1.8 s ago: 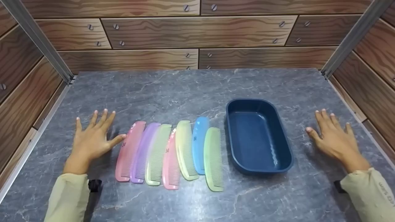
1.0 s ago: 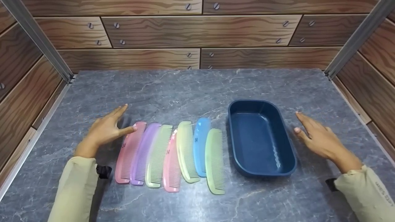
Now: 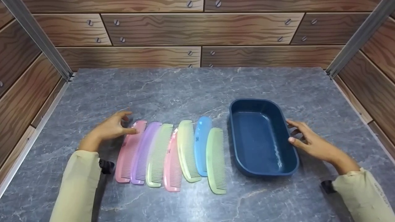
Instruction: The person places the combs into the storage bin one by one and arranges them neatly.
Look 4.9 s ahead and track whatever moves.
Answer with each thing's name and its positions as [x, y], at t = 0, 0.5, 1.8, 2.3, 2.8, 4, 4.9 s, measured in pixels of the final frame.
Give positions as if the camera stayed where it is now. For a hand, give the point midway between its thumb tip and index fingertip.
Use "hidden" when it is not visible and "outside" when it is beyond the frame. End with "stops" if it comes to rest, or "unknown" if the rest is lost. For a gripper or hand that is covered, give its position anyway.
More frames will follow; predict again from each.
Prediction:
pink plastic comb: [128, 152] [128, 152] [128, 152] [127, 151] [126, 152] [124, 134] [141, 118]
left hand: [143, 124] [146, 128] [145, 131] [144, 133] [144, 132] [132, 112] [141, 95]

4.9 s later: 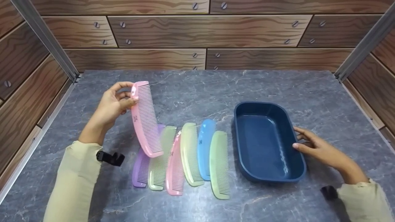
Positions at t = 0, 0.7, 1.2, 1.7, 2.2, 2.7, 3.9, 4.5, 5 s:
pink plastic comb: [144, 120] [177, 115] [207, 117] [238, 117] [249, 122] [249, 129] [249, 136] [248, 136] [249, 140]
left hand: [145, 97] [175, 90] [207, 90] [237, 91] [247, 97] [249, 105] [252, 113] [251, 113] [252, 117]

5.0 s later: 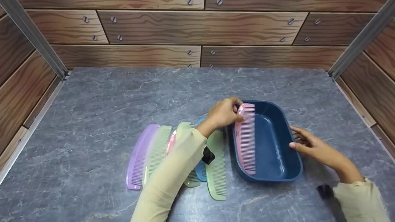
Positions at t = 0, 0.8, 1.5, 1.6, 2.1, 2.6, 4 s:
pink plastic comb: [245, 139] [245, 142] [247, 148] stops
left hand: [248, 116] [245, 117] [245, 117] [246, 117] [245, 117] [235, 115] [188, 112]

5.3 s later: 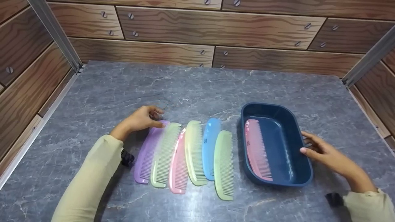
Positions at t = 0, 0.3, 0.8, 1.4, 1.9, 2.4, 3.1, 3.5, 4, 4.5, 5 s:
purple plastic comb: [149, 152] [149, 152] [148, 152] [147, 152] [147, 151] [146, 150] [150, 140] [159, 131] [171, 125] [188, 117] [203, 114]
left hand: [171, 122] [169, 126] [169, 129] [169, 131] [170, 131] [169, 128] [168, 118] [174, 108] [184, 100] [197, 92] [210, 89]

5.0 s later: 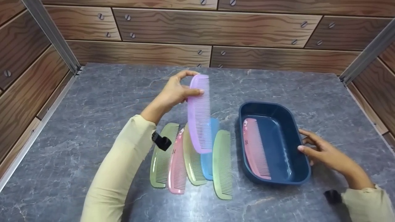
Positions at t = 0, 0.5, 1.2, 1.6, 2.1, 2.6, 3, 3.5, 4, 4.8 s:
purple plastic comb: [199, 114] [231, 119] [254, 128] [265, 135] [277, 141] [279, 141] [279, 142] [279, 144] [278, 146] [273, 150]
left hand: [208, 88] [238, 94] [261, 102] [272, 110] [282, 118] [284, 118] [284, 118] [281, 121] [278, 121] [280, 132]

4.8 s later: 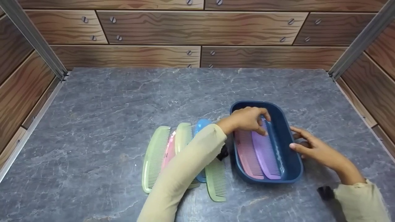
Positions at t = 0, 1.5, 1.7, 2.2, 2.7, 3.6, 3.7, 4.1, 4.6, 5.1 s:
left hand: [272, 131] [260, 144] [258, 146] [255, 149] [251, 149] [259, 135] [256, 131] [238, 120] [213, 122] [187, 124]

